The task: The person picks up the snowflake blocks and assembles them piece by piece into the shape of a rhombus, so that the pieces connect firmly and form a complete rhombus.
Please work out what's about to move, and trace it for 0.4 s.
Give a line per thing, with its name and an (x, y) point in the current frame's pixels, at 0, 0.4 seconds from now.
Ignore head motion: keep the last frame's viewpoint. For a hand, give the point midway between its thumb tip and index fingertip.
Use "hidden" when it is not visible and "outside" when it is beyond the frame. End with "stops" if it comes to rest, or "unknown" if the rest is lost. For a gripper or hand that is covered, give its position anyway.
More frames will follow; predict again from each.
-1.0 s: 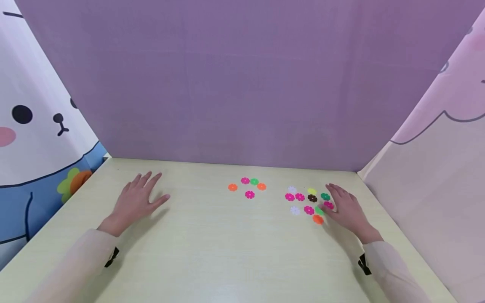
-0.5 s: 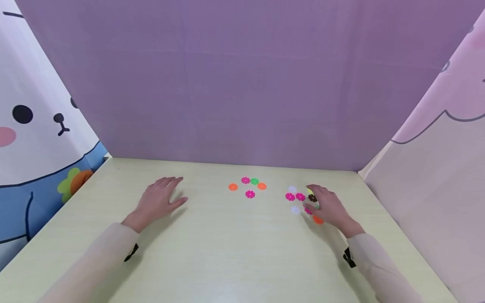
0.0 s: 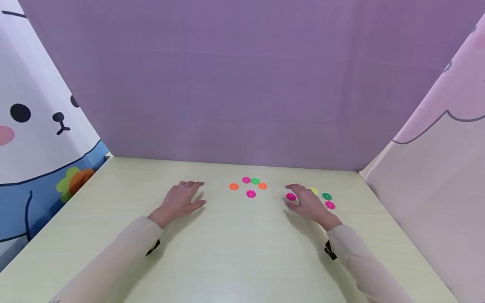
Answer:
left hand: (203, 193) (217, 191)
right hand: (285, 196) (270, 194)

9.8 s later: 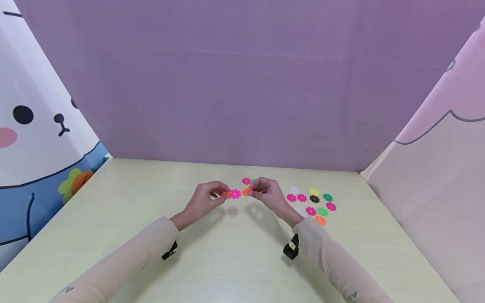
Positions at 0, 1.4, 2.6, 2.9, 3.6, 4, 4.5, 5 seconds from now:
right hand: (247, 191) (244, 193) (248, 184) (248, 181) (245, 183) stops

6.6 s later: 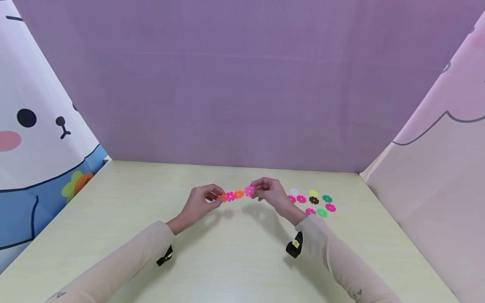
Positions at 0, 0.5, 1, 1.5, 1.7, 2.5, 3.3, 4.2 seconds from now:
pink snowflake block: (249, 191) (248, 192) (248, 194) (247, 195) (247, 195) (245, 195) (245, 190) (240, 187)

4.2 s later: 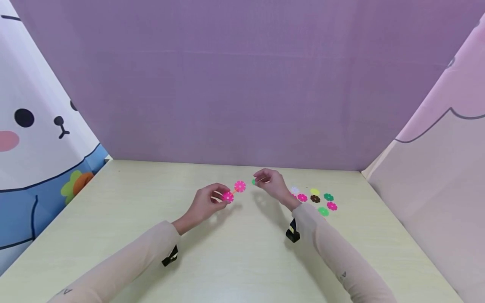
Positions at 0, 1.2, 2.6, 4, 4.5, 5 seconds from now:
light green snowflake block: (255, 182) (256, 182) (259, 179) (248, 186) (246, 188) (243, 189)
right hand: (253, 181) (255, 183) (260, 180) (248, 186) (248, 188) (245, 190)

